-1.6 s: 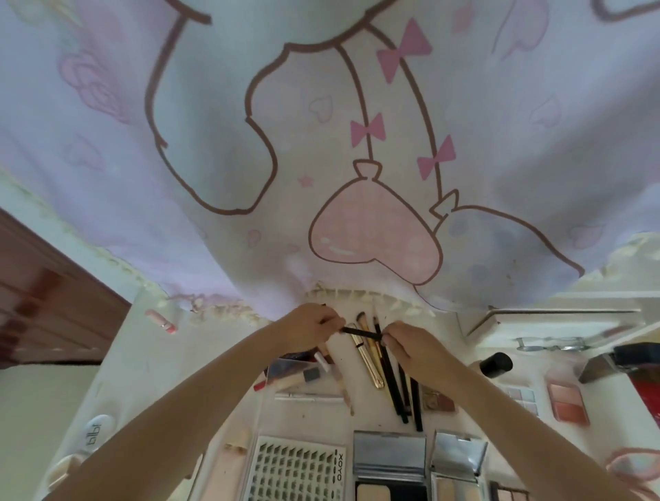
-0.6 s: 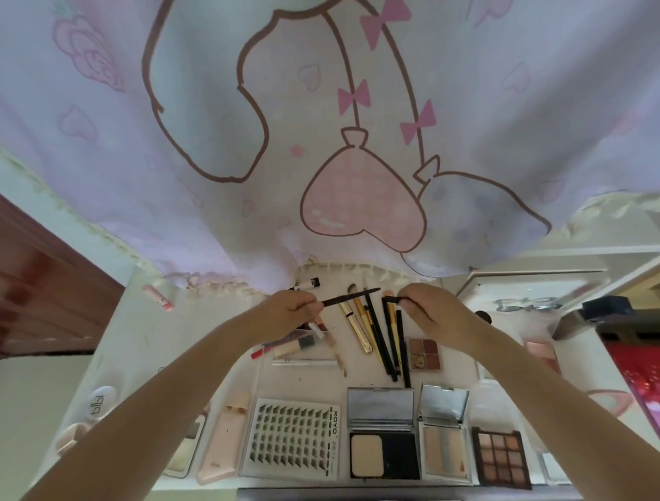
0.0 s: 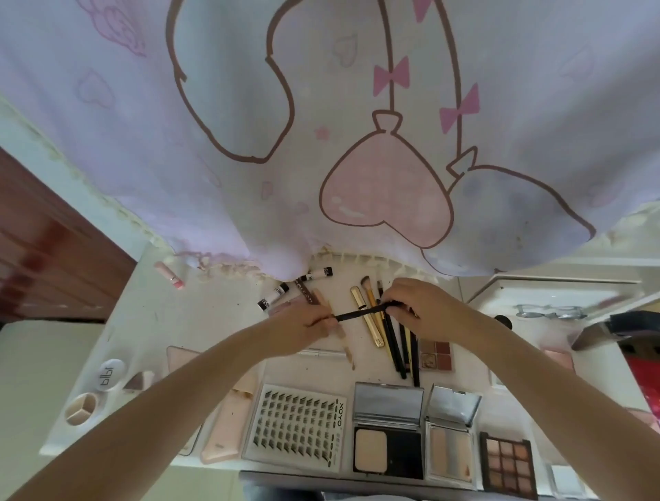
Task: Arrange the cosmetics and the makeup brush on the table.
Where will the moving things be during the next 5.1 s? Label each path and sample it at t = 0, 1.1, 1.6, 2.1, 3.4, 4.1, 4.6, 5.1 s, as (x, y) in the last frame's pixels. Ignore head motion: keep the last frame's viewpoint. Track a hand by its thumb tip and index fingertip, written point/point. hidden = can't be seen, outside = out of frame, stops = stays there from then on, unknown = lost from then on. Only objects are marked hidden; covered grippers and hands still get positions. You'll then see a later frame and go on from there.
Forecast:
slim black makeup pencil: (361, 312) (365, 324) stops
peach lip gloss with reddish-brown cap: hidden (325, 305) (325, 305) (325, 298) (169, 217) (165, 205) stops
left hand: (335, 317)/(332, 338) (353, 331)/(342, 330) (316, 321)/(318, 322) (304, 324)/(306, 325) (178, 212)/(175, 209) (177, 234)/(161, 223) (186, 234)/(171, 221) (180, 229)/(163, 217)
right hand: (383, 304)/(375, 304) (361, 302)/(344, 303) (337, 314)/(335, 308) (337, 311)/(336, 301) (216, 218)/(206, 228) (228, 215)/(208, 210) (215, 211)/(204, 200) (219, 197)/(224, 208)

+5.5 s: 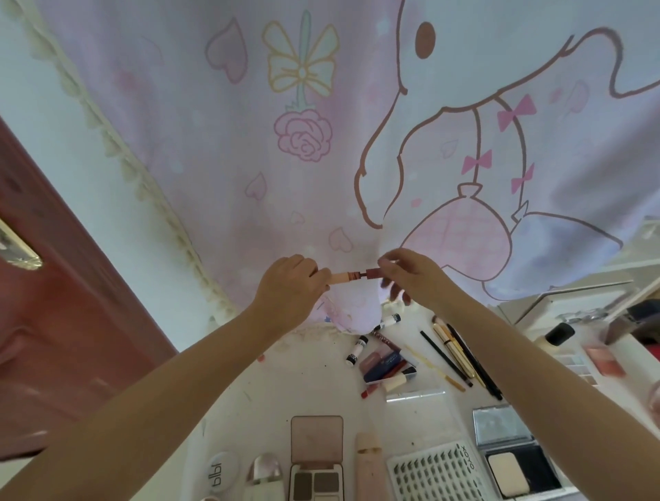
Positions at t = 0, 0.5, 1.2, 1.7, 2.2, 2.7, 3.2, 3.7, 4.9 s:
peach lip gloss with reddish-brown cap: (354, 276) (324, 309) (265, 368) (259, 363) stops
white tube with black ends: (357, 350) (357, 350) (357, 350) (357, 350) (349, 356) (334, 331) (327, 309) (366, 289) (373, 225)
left hand: (320, 298)/(314, 289) (295, 340)/(290, 332) (261, 381)/(264, 380) (261, 375)/(261, 372) (245, 391)/(244, 378) (297, 374)/(296, 369) (323, 294)/(328, 298) (359, 293)/(354, 287) (343, 190)/(355, 219)
right hand: (373, 264)/(372, 268) (352, 302)/(344, 298) (319, 384)/(308, 362) (322, 396)/(310, 368) (353, 358)/(338, 355) (342, 334)/(343, 329) (364, 315)/(356, 321) (380, 272)/(376, 306) (392, 207)/(396, 234)

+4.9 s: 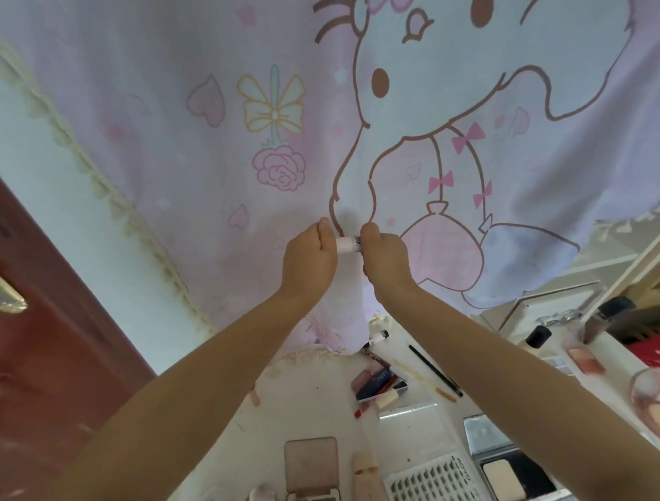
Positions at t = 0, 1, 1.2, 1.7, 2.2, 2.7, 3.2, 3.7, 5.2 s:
white tube with black ends: (348, 245) (325, 253) (319, 243) (330, 248) (324, 256) (312, 263) (281, 298) (246, 353) (256, 372)
left hand: (318, 215)/(331, 240) (321, 243)/(322, 250) (313, 240)/(314, 243) (325, 244)/(325, 248) (322, 252)/(324, 255) (309, 265)/(313, 272) (240, 293)/(243, 296) (233, 419)/(222, 394) (272, 417)/(275, 406)
right hand: (364, 228)/(369, 251) (352, 244)/(348, 257) (350, 236)/(342, 235) (348, 236)/(341, 256) (345, 253)/(341, 260) (336, 278)/(334, 272) (316, 307)/(312, 303) (273, 364)/(271, 363) (363, 376)/(355, 371)

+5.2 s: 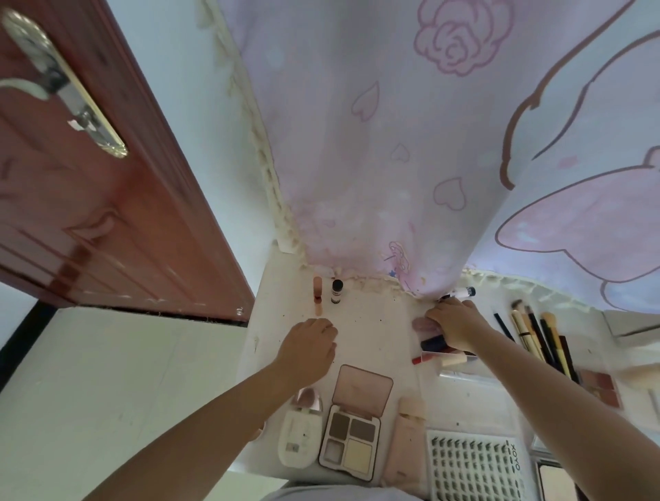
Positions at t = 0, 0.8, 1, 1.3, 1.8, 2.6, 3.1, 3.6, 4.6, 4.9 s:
dusty pink lip tint tube: (427, 323) (482, 250) (471, 221) (459, 229) (474, 224) (459, 223) (439, 236) (426, 236) (342, 305) (336, 304)
left hand: (335, 335)/(338, 324) (451, 208)/(455, 237) (437, 184)/(445, 210) (428, 197)/(450, 237) (443, 171)/(443, 215) (434, 168)/(425, 214) (415, 188)/(410, 228) (401, 192)/(402, 229) (285, 337)/(280, 318) (285, 344)/(278, 317)
right hand: (435, 327)/(426, 318) (496, 220)/(490, 259) (498, 187)/(484, 233) (462, 214)/(483, 238) (488, 198)/(470, 236) (479, 203)/(454, 225) (455, 220)/(438, 245) (439, 231)/(433, 242) (339, 301)/(347, 301) (330, 299)/(337, 294)

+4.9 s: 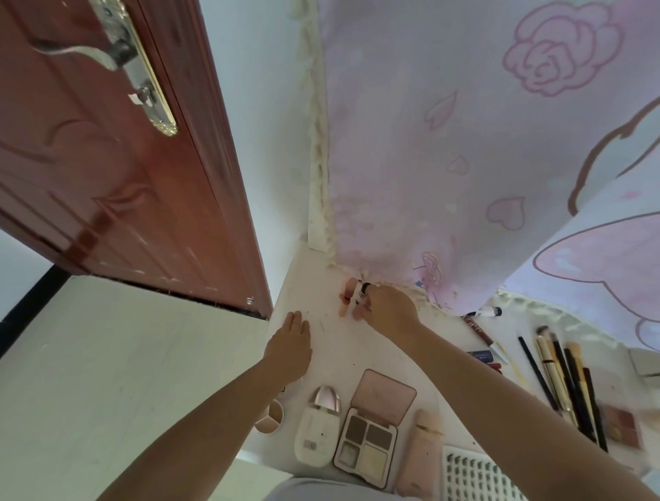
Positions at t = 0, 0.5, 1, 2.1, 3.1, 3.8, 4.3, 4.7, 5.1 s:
navy blue lipstick: (480, 356) (480, 356) (464, 365) (626, 264) (346, 334) (347, 328) (351, 331) (344, 320) (344, 320)
left hand: (308, 341)/(302, 313) (314, 343)/(308, 320) (354, 352)/(350, 335) (424, 218)/(433, 251) (336, 328)/(329, 328) (336, 322)/(340, 320) (346, 331)/(346, 306) (397, 347)/(397, 323) (429, 353)/(431, 335)
right hand: (359, 303)/(365, 298) (394, 313)/(398, 303) (460, 363)/(453, 353) (609, 246)/(601, 260) (417, 345)/(411, 337) (414, 371)/(405, 344) (499, 383)/(480, 368) (491, 389)/(481, 373) (486, 383)/(491, 377)

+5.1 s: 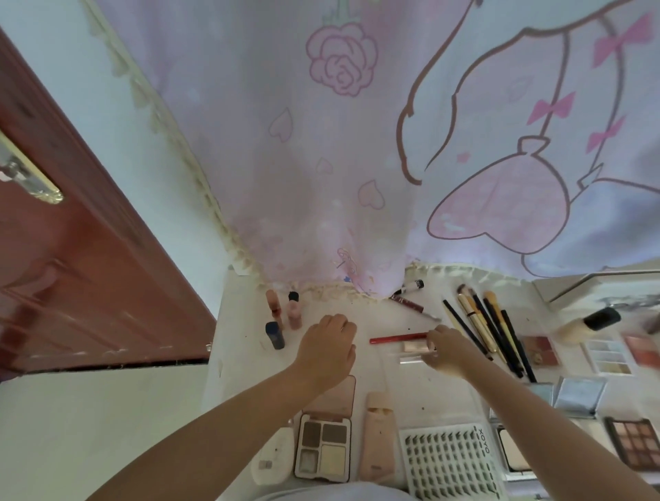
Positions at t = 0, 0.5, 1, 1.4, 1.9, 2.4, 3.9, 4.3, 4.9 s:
beige concealer tube with black cap: (418, 346) (421, 337) (413, 310) (401, 304) (403, 268) (392, 261) (335, 294) (312, 322) (296, 332)
left hand: (354, 337)/(355, 320) (368, 337)/(367, 321) (396, 285)/(401, 309) (393, 282)/(393, 308) (383, 259)/(385, 270) (369, 253)/(376, 261) (308, 292)/(320, 309) (247, 357)/(248, 361) (270, 365)/(265, 365)
right hand: (421, 350)/(425, 343) (430, 347)/(426, 347) (420, 286)/(422, 315) (413, 285)/(425, 303) (416, 277)/(414, 259) (411, 263)/(405, 252) (356, 294)/(351, 297) (301, 321)/(310, 320) (294, 332)/(300, 313)

